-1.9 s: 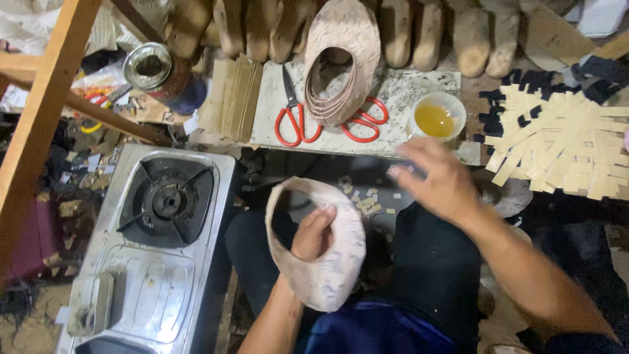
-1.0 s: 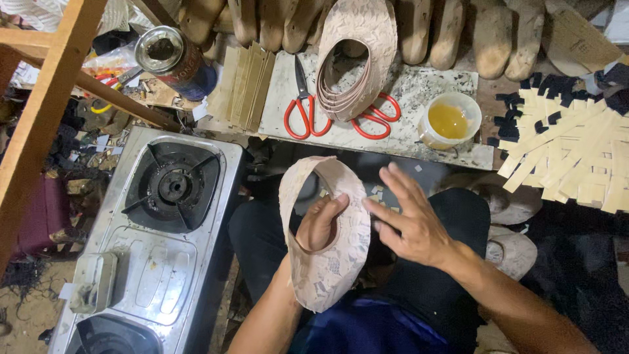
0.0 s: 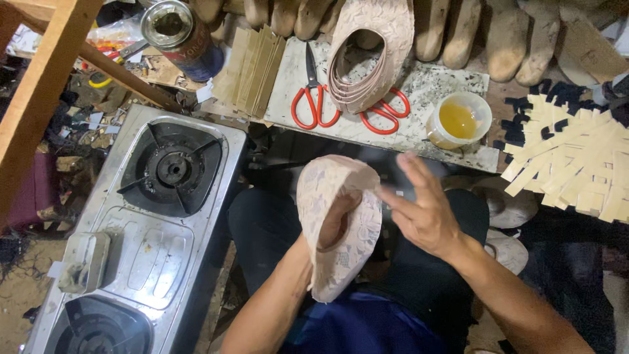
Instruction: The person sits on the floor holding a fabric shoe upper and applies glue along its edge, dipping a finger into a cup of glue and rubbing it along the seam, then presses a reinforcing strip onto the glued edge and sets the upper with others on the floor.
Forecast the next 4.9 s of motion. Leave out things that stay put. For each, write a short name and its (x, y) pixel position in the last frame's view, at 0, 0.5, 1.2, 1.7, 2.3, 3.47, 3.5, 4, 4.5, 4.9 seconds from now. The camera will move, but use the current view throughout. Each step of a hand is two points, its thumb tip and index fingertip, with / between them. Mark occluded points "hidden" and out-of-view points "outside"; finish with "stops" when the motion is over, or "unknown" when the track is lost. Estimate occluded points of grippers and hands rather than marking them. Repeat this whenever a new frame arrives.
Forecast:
beige lace shoe upper: (356, 232) (360, 236) (353, 235) (354, 240) (354, 244) (366, 252) (365, 252) (361, 250) (354, 260) (349, 259)
left hand: (351, 198)/(357, 176) (366, 208)/(372, 220) (352, 200)/(366, 202) (356, 202)/(372, 202) (359, 215)/(372, 212) (380, 226)/(393, 220) (379, 227)/(392, 221) (380, 230)/(390, 218) (369, 242)/(382, 226) (367, 240)/(382, 227)
right hand: (397, 208)/(382, 192) (389, 217)/(387, 179) (419, 194)/(417, 173) (407, 218)/(388, 210) (390, 224)/(383, 193) (405, 222)/(383, 212) (404, 221)/(383, 211) (405, 234)/(394, 212) (399, 230)/(380, 222) (400, 232)/(390, 230)

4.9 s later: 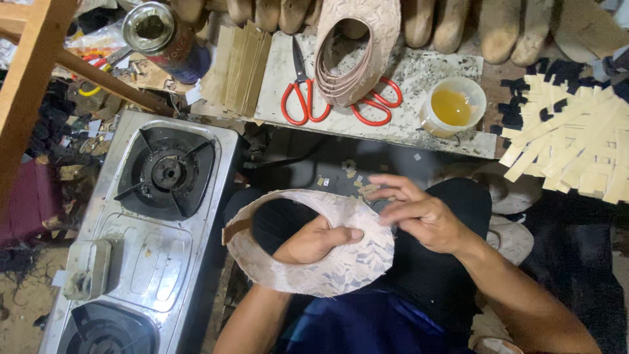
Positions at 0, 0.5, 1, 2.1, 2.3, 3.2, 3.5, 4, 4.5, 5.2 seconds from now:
beige lace shoe upper: (340, 256) (339, 244) (334, 239) (335, 245) (330, 246) (345, 246) (342, 238) (352, 232) stops
left hand: (357, 236)/(372, 222) (351, 219)/(364, 209) (344, 214)/(357, 205) (326, 196)/(342, 197) (324, 200)/(336, 183) (345, 209)/(359, 184) (337, 194)/(344, 168) (344, 203)/(346, 176) (347, 200)/(354, 177) (351, 204)/(360, 213)
right hand: (391, 225)/(379, 225) (397, 215)/(385, 213) (387, 227)/(375, 230) (428, 140)/(447, 111) (438, 129)/(454, 114) (397, 202)/(378, 196) (389, 212)/(381, 197) (385, 208)/(370, 194) (392, 202)/(375, 193) (420, 140)/(436, 116)

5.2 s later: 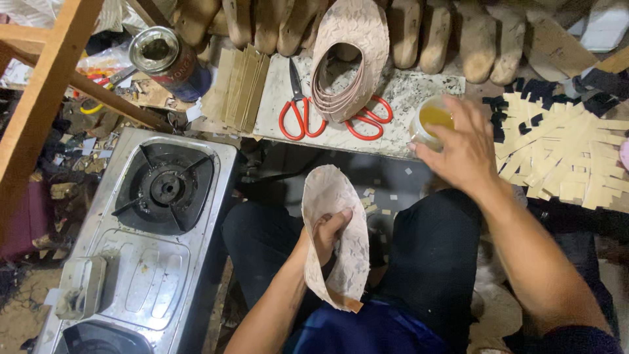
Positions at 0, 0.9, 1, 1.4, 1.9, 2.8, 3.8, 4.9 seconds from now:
beige lace shoe upper: (348, 241) (354, 241) (350, 242) (341, 230) (333, 205) (334, 200) (322, 201) (334, 200)
left hand: (349, 212)/(358, 221) (356, 215)/(362, 204) (350, 214)/(355, 200) (341, 202)/(347, 194) (348, 219)/(352, 227) (344, 215)/(356, 215) (338, 218)/(347, 217) (345, 211)/(357, 210)
right hand: (412, 152)/(425, 129) (388, 216)/(368, 202) (389, 221)/(368, 216) (384, 229)/(367, 226) (421, 165)/(429, 141) (377, 233)/(358, 227) (419, 148)/(433, 125) (386, 241)/(364, 239)

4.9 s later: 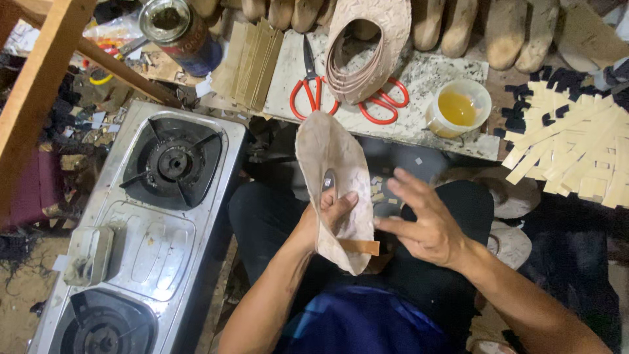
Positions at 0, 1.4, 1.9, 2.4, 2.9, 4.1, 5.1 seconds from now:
beige lace shoe upper: (344, 182) (332, 175) (372, 175) outside outside hidden hidden
left hand: (355, 194)/(367, 194) (349, 193)/(359, 188) (420, 221)/(427, 213) (395, 221)/(393, 219) (400, 234)/(396, 234) (467, 282)/(478, 274) (354, 171)/(355, 175)
right hand: (395, 227)/(373, 223) (402, 236)/(391, 226) (450, 251)/(482, 212) outside outside (619, 348)/(589, 294) (463, 266)/(445, 245)

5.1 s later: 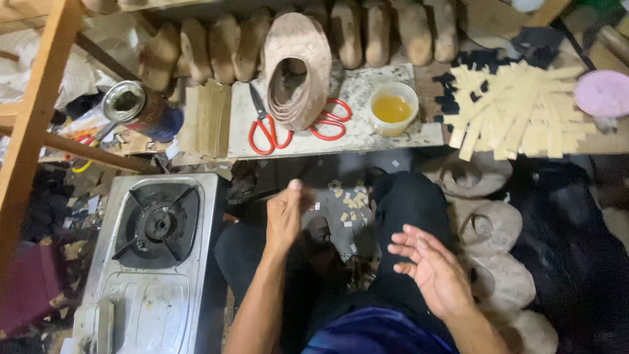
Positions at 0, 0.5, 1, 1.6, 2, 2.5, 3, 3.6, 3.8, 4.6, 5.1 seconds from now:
beige lace shoe upper: (299, 49) (299, 49) (237, 163) (344, 145) (281, 187) (292, 257) (284, 246) (292, 260) (299, 264) (317, 237) (286, 261)
left hand: (304, 186)/(311, 190) (293, 136)/(283, 120) (270, 165)/(277, 169) (281, 184)/(289, 176) (318, 194)/(325, 190) (296, 202)/(293, 182) (296, 188)/(301, 179) (304, 186)/(315, 176) (297, 185)/(311, 173) (291, 187)/(288, 172) (272, 178)/(289, 185)
right hand: (422, 245)/(405, 231) (395, 223)/(383, 213) (387, 193)/(380, 183) (341, 177)/(362, 135) (321, 223)/(314, 180) (367, 138)/(377, 107) (377, 131)/(386, 110) (341, 199)/(316, 180) (346, 198)/(321, 185) (371, 145)/(363, 130) (382, 126)/(394, 112)

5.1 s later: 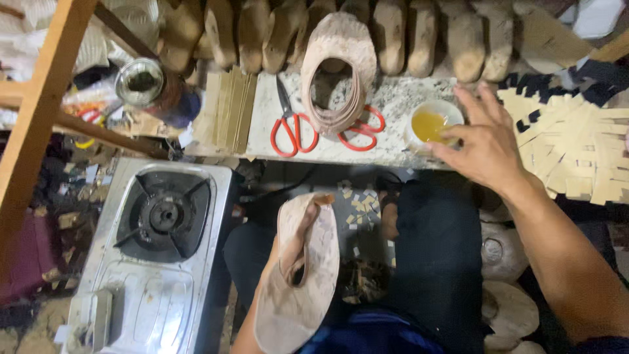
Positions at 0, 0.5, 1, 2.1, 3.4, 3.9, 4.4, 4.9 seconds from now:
beige lace shoe upper: (305, 283) (339, 261) (346, 259) (343, 255) (341, 252) (340, 256) (330, 258) (345, 255)
left hand: (310, 206)/(325, 211) (343, 205)/(352, 193) (350, 205)/(360, 192) (334, 197)/(332, 172) (326, 187)/(332, 172) (341, 224)/(350, 233) (325, 221)/(340, 221) (347, 226)/(360, 224)
right hand: (430, 155)/(444, 141) (382, 232)/(362, 214) (388, 213)/(368, 200) (409, 155)/(424, 125) (382, 223)/(365, 223) (394, 188)/(396, 155) (418, 159)/(429, 156) (379, 219)/(360, 207)

